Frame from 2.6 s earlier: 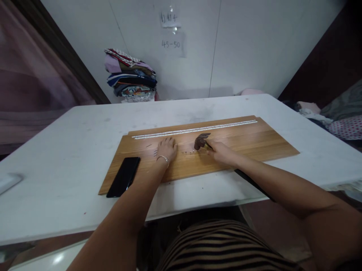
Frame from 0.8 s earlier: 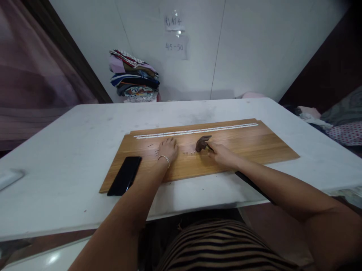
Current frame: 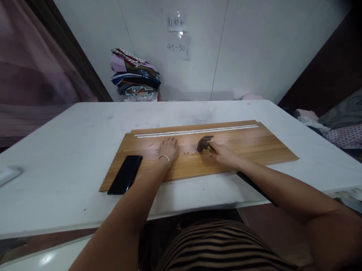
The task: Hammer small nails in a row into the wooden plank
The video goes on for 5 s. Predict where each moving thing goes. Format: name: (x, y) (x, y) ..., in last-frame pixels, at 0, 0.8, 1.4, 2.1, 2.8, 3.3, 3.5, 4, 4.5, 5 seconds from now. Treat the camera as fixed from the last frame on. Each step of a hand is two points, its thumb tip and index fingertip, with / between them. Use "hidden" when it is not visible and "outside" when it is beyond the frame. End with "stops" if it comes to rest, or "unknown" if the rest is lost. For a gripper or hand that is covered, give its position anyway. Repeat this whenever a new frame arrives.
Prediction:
claw hammer with yellow and black handle: (209, 148) (209, 148) (209, 148) (209, 148) (203, 148) (183, 149) (183, 144) (184, 150) (186, 150) (188, 150)
left hand: (176, 144)/(178, 143) (175, 143)/(176, 146) (178, 142)/(176, 149) (177, 141)/(177, 146) (202, 131)/(206, 138) (196, 136)/(194, 144) (192, 141)/(189, 148) (192, 148)/(188, 144) (194, 149)/(192, 146) (195, 150)/(194, 147)
right hand: (209, 154)/(203, 151) (208, 154)/(203, 150) (208, 154)/(203, 150) (209, 154)/(204, 151) (198, 138)/(198, 135) (221, 139)/(215, 134) (238, 134)/(236, 132) (240, 135)/(242, 137) stops

